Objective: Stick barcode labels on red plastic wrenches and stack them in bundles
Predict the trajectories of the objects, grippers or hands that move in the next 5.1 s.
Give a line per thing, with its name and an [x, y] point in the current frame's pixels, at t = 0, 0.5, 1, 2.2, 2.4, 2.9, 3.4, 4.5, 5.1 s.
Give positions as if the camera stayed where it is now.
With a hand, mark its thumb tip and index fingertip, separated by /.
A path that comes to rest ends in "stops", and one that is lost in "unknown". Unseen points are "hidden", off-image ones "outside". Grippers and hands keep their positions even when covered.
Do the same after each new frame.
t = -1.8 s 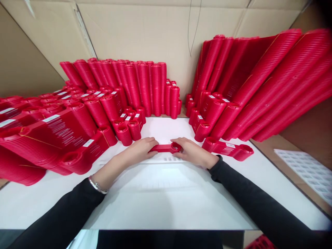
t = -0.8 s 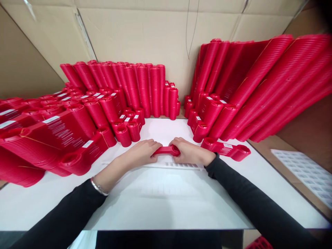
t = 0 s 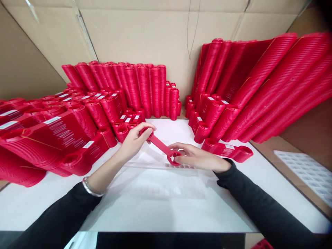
bunch of red plastic wrenches: [161, 145] [180, 138] [171, 149] [169, 151] [168, 152] [169, 150] [170, 156] [171, 158] [169, 160]
left hand: [154, 130]/[156, 130] [161, 148]/[161, 146] [161, 161]/[161, 162] [169, 152]/[167, 154] [167, 148]/[163, 144] [152, 141]/[152, 137] [164, 160]/[167, 159] [169, 149]/[167, 154] [160, 140]/[161, 133]
right hand: [173, 160]/[167, 154] [188, 157]/[183, 154] [181, 163]/[179, 163] [178, 165]/[175, 164] [177, 167]/[174, 165] [181, 164]/[177, 163] [182, 165]/[176, 161] [180, 164]/[178, 161] [179, 166]/[176, 163]

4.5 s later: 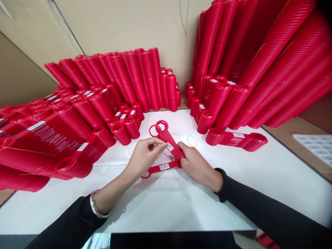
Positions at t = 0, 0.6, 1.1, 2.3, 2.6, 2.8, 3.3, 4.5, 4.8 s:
bunch of red plastic wrenches: [171, 154] [169, 156] [170, 156] [169, 160] [170, 160] [169, 160] [169, 160] [171, 154] [171, 156]
left hand: [168, 144]/[166, 149] [157, 135]/[157, 128] [154, 145]/[157, 147] [169, 144]/[165, 149] [168, 144]/[166, 149] [168, 146]/[165, 148] [154, 133]/[156, 129] [158, 144]/[161, 147] [164, 157]/[171, 155]

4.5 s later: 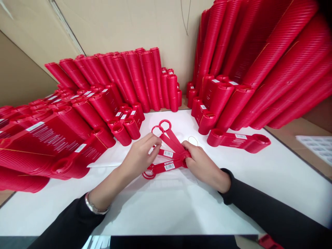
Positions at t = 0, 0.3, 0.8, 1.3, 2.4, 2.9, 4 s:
bunch of red plastic wrenches: [172, 155] [172, 157] [172, 160] [171, 161] [170, 160] [173, 165] [171, 166]
left hand: [159, 145]/[162, 148] [165, 158]/[172, 157] [169, 160]/[167, 164] [169, 148]/[167, 152] [157, 138]/[154, 136] [166, 162]/[172, 157] [172, 146]/[169, 151]
right hand: [187, 159]/[180, 155] [187, 161]/[180, 159] [186, 163]/[179, 161] [185, 163]/[179, 160] [186, 162]/[179, 160] [188, 164]/[181, 161] [186, 165]/[181, 163]

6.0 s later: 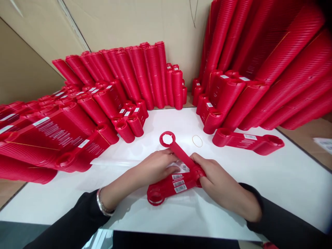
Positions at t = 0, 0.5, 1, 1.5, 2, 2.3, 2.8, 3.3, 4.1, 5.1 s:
bunch of red plastic wrenches: [181, 176] [182, 175] [182, 175] [181, 173] [182, 174] [182, 174] [182, 175] [183, 174] [189, 169] [185, 172]
left hand: [177, 168]/[184, 167] [179, 167]/[180, 166] [179, 165]/[183, 162] [183, 159]/[180, 162] [186, 153]/[181, 158] [186, 153]/[182, 158] [185, 151]/[178, 145] [165, 138]/[170, 133] [183, 156]/[186, 153] [192, 150]/[187, 154]
right hand: [201, 176]/[193, 172] [201, 174]/[192, 170] [201, 173]/[193, 169] [200, 174]/[194, 170] [200, 175]/[193, 170] [201, 176]/[193, 170] [201, 175]/[193, 170] [201, 175]/[193, 169] [208, 170]/[198, 164] [205, 174]/[199, 169]

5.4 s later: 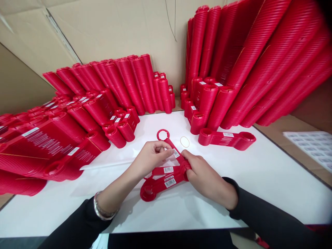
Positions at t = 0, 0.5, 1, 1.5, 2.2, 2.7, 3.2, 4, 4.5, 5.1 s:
bunch of red plastic wrenches: [172, 171] [172, 171] [171, 172] [173, 162] [176, 182] [188, 176] [192, 187] [151, 182] [155, 176] [153, 175]
barcode label sheet: [120, 167] [120, 167] [120, 167] [120, 167] [124, 171] [132, 154] [155, 171] [195, 161] [188, 158] [188, 158]
left hand: [176, 149]/[173, 154] [176, 149]/[173, 153] [174, 147]/[169, 142] [153, 136]/[156, 132] [138, 147]/[143, 148] [144, 151]/[147, 147] [133, 168]/[141, 155] [153, 165]/[156, 159] [143, 155]/[140, 156] [143, 156]/[144, 150]
right hand: [190, 171]/[184, 166] [188, 171]/[183, 166] [189, 173]/[181, 167] [191, 165]/[182, 160] [196, 174]/[184, 171] [210, 172]/[197, 167] [211, 181]/[199, 176] [170, 169]/[144, 164] [174, 166]/[148, 156] [174, 167]/[150, 159]

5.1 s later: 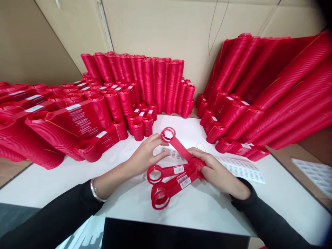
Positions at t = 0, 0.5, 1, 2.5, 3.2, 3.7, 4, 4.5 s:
bunch of red plastic wrenches: [179, 173] [179, 168] [178, 162] [173, 169] stops
left hand: [170, 153]/[170, 147] [168, 151]/[169, 152] [166, 153]/[167, 153] [167, 152]/[173, 151] [169, 153]/[175, 151] [169, 154]/[175, 151] [169, 154]/[175, 151] [169, 154]/[173, 153]
right hand: [199, 169]/[178, 157] [197, 166]/[178, 155] [196, 162]/[182, 156] [193, 166]/[179, 162] stops

